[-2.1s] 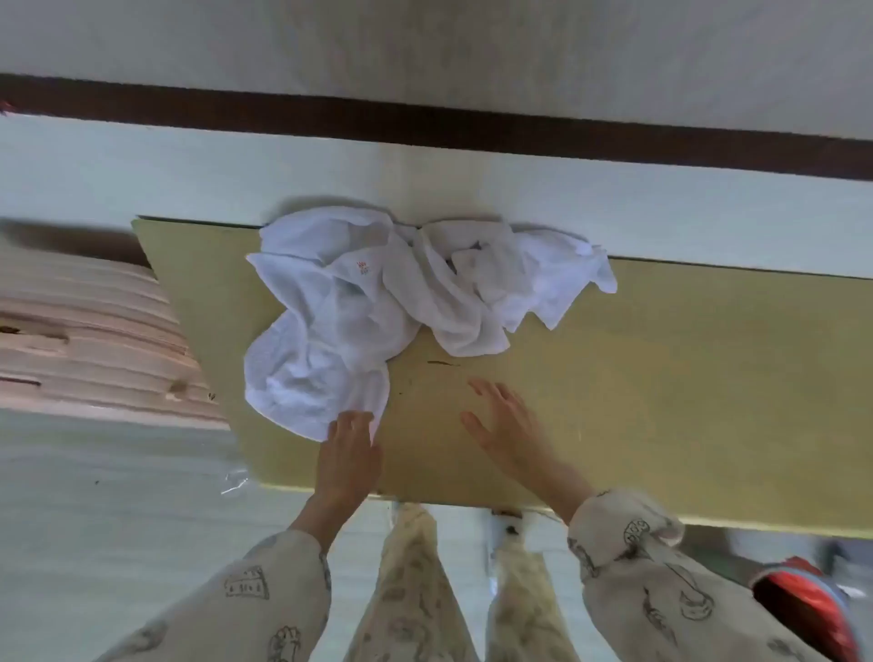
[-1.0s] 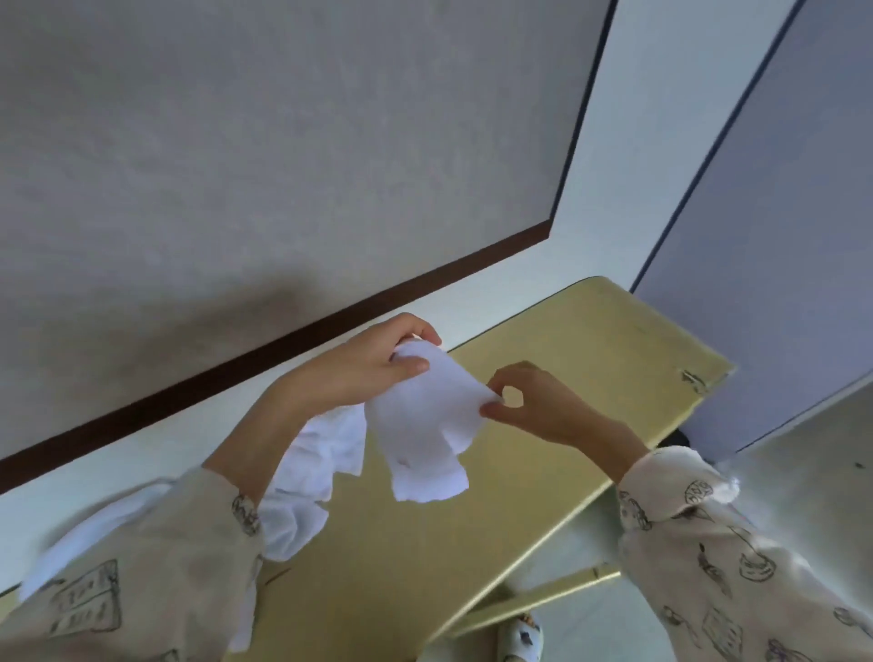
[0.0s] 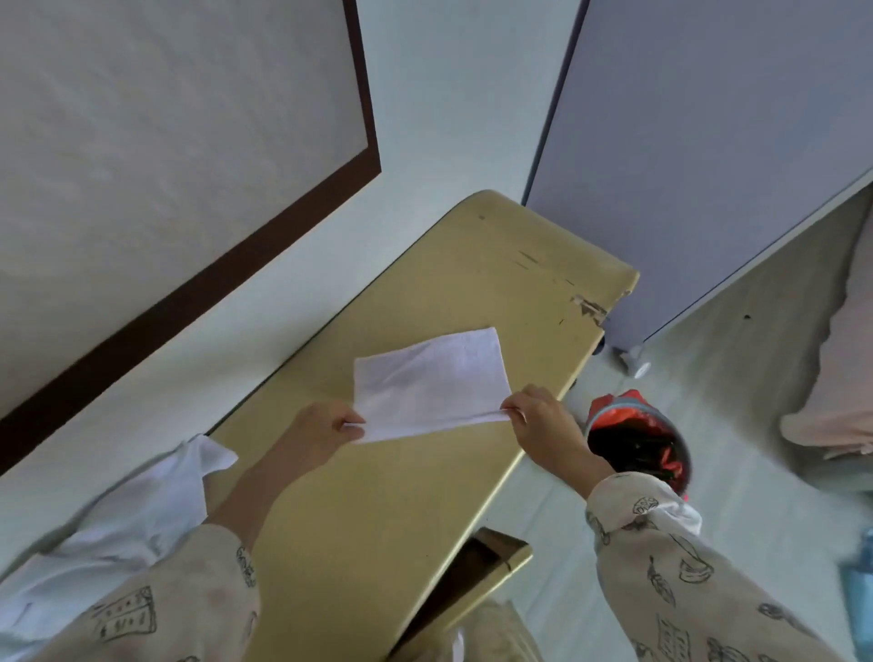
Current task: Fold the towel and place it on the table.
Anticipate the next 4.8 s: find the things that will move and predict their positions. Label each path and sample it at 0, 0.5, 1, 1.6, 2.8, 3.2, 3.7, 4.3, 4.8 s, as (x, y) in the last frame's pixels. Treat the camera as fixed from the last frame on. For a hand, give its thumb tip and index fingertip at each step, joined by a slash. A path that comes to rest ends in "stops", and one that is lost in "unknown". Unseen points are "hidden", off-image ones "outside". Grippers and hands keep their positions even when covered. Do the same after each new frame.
small white towel: (430, 386) (430, 423) (427, 417) (427, 417) (430, 417) (429, 415) stops
left hand: (358, 427)/(364, 426) (355, 410)/(358, 410) (355, 398)/(351, 404) (349, 394)/(346, 402) (417, 374)/(415, 379) (413, 370)/(412, 375) (400, 382)/(406, 383) (413, 407)/(413, 389) (402, 405)/(394, 380)
right hand: (512, 405)/(504, 404) (496, 383)/(500, 391) (493, 362)/(489, 366) (492, 360)/(493, 365) (439, 369)/(442, 371) (438, 362)/(440, 364) (461, 360)/(458, 362) (444, 400)/(442, 381) (491, 373)/(493, 360)

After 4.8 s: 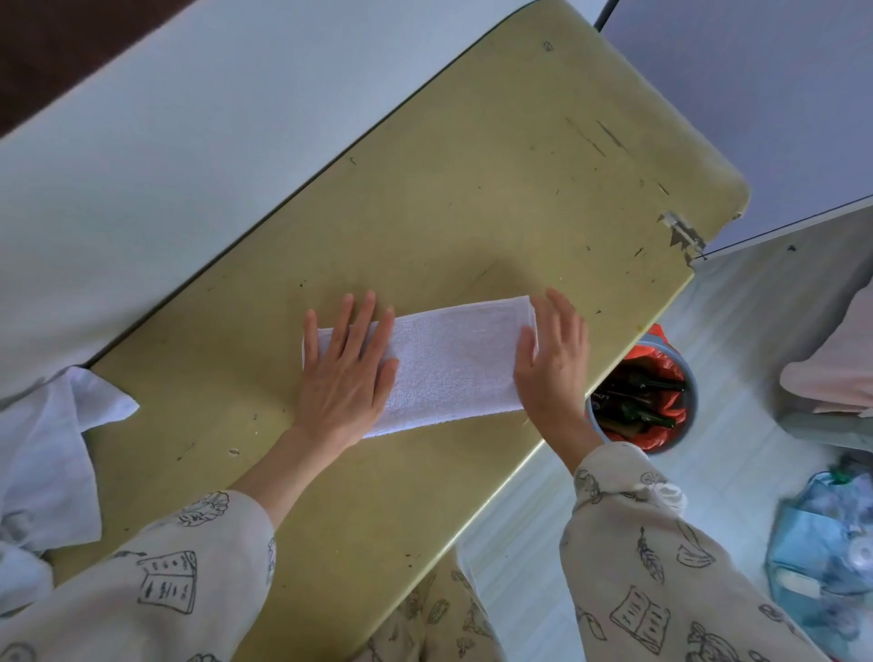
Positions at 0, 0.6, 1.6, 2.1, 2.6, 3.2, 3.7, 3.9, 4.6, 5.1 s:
small white towel: (428, 366) (427, 366) (439, 388) (433, 408) (414, 431) (411, 430) (415, 423) (417, 423) (419, 421) (424, 411)
left hand: (391, 353)/(382, 310) (406, 357)/(395, 317) (386, 342)/(371, 359) (499, 306)/(509, 302) (442, 316)/(444, 312) (436, 304)/(433, 300) (432, 292)/(434, 296) (433, 290)/(437, 292) (466, 287)/(454, 290) (447, 267)/(432, 272)
right hand: (530, 323)/(532, 300) (526, 318)/(526, 318) (515, 299)/(515, 288) (525, 342)/(530, 330) (503, 337)/(500, 336) (505, 335)/(509, 339) (510, 325)/(520, 333) (510, 325)/(517, 336) (506, 320)/(513, 331) (511, 313)/(517, 324)

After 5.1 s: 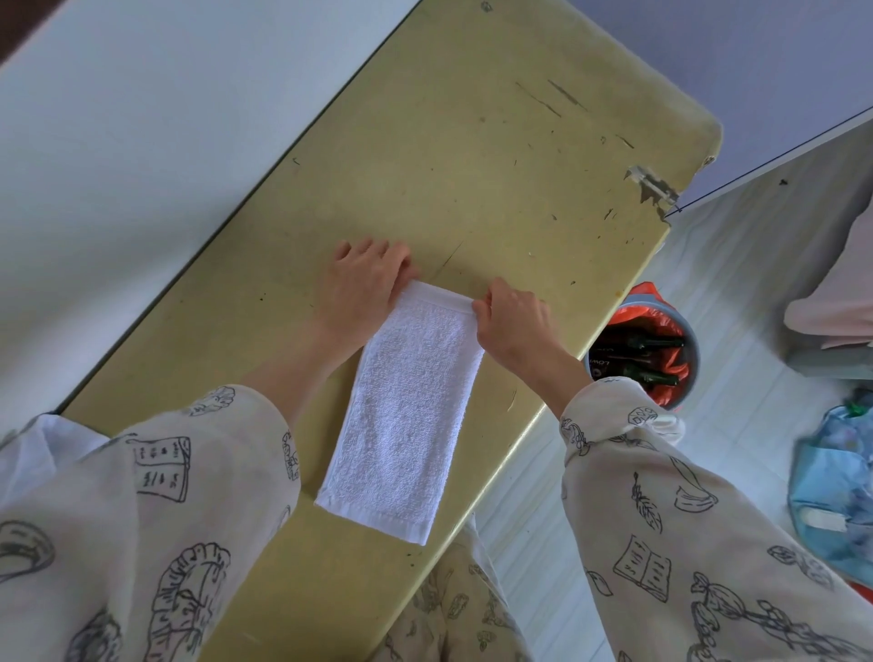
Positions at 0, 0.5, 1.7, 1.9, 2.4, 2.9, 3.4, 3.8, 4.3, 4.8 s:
small white towel: (405, 410) (406, 403) (387, 394) (390, 393) (376, 396) (401, 364) (421, 352) (419, 351) stops
left hand: (408, 260)/(394, 266) (421, 336)/(428, 298) (316, 413)/(260, 400) (321, 408)/(284, 400) (270, 407)/(275, 423) (365, 324)/(353, 320) (422, 302)/(430, 309) (384, 365)/(383, 325) (398, 368)/(385, 322) (385, 416)/(382, 340)
right hand: (481, 297)/(489, 308) (488, 293)/(492, 305) (388, 425)/(388, 377) (366, 415)/(365, 364) (344, 423)/(358, 359) (456, 359)/(443, 349) (452, 342)/(451, 353) (472, 335)/(473, 341) (480, 340)/(482, 336) (435, 359)/(439, 315)

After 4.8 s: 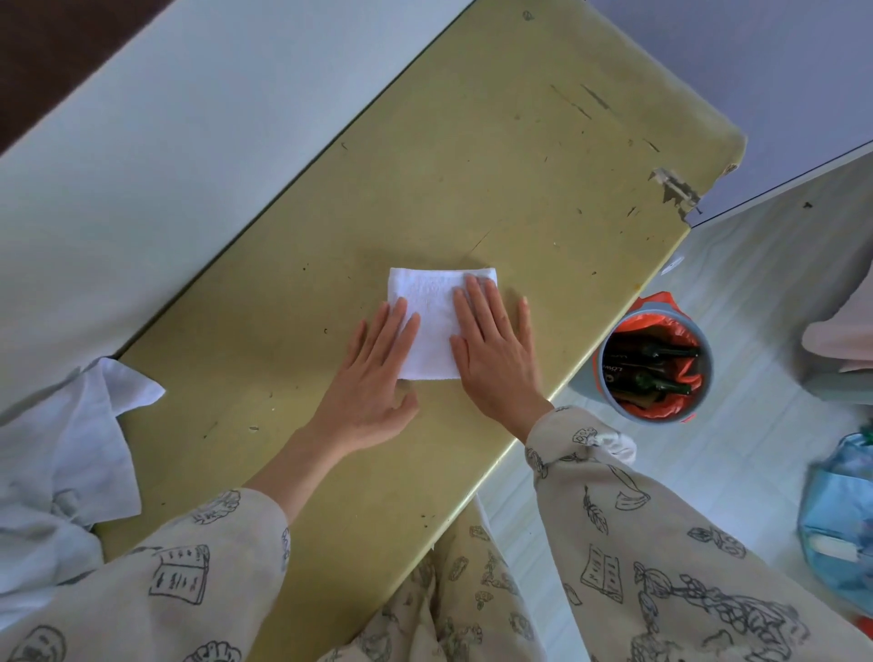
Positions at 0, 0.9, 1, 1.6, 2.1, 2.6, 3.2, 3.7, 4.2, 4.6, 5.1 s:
small white towel: (441, 324) (437, 325) (437, 327) (437, 325) (440, 322) (440, 322) (442, 358) (437, 383) outside hidden hidden
left hand: (410, 384)/(412, 313) (396, 340)/(371, 274) (389, 300)/(366, 258) (413, 306)/(381, 286) (425, 333)/(416, 292) (434, 343)/(416, 280) (435, 392)/(418, 330) (323, 435)/(300, 389) outside unknown
right hand: (459, 335)/(465, 296) (457, 332)/(462, 293) (457, 332)/(463, 293) (459, 332)/(458, 298) (461, 334)/(469, 291) (459, 334)/(471, 284) (458, 338)/(480, 337) (434, 360)/(436, 354) outside unknown

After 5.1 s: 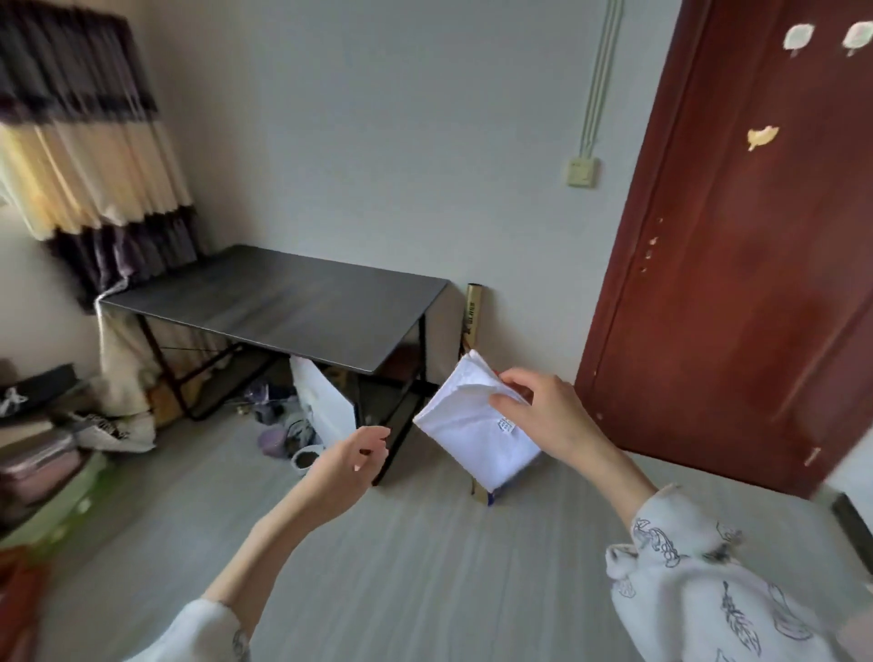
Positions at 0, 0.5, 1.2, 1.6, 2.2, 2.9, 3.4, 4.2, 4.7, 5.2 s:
small white towel: (477, 423) (325, 283) (314, 266) (327, 293) (318, 281) hidden hidden hidden hidden hidden
left hand: (383, 447)/(391, 430) (283, 322)/(288, 314) (302, 276)/(304, 280) (318, 293)/(319, 295) (310, 283)/(315, 284) (422, 367)/(430, 371) (705, 600)/(731, 622) outside outside outside
right hand: (494, 396)/(498, 400) (334, 268)/(335, 272) (322, 258)/(322, 260) (341, 296)/(339, 297) (347, 288)/(348, 291) (425, 385)/(437, 390) outside unknown

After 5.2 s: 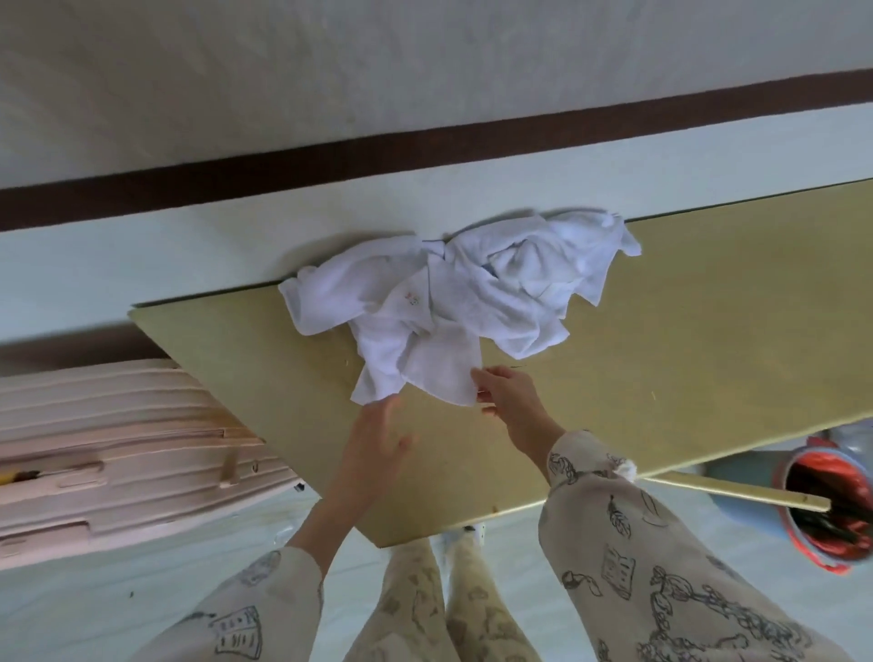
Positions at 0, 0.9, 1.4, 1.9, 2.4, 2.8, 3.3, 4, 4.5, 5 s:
small white towel: (436, 348) (866, 316) outside outside (809, 336) (788, 336) stops
left hand: (414, 429)/(398, 396) (814, 236)/(810, 233) outside (811, 279)/(816, 292) (775, 278)/(763, 280) (761, 261)/(753, 263) (751, 259)/(746, 263) (766, 250)/(756, 249) (817, 297)/(810, 293) (819, 289)/(806, 290)
right hand: (471, 374)/(472, 383) outside outside outside outside outside outside outside (844, 309)/(835, 310) (850, 303)/(840, 306)

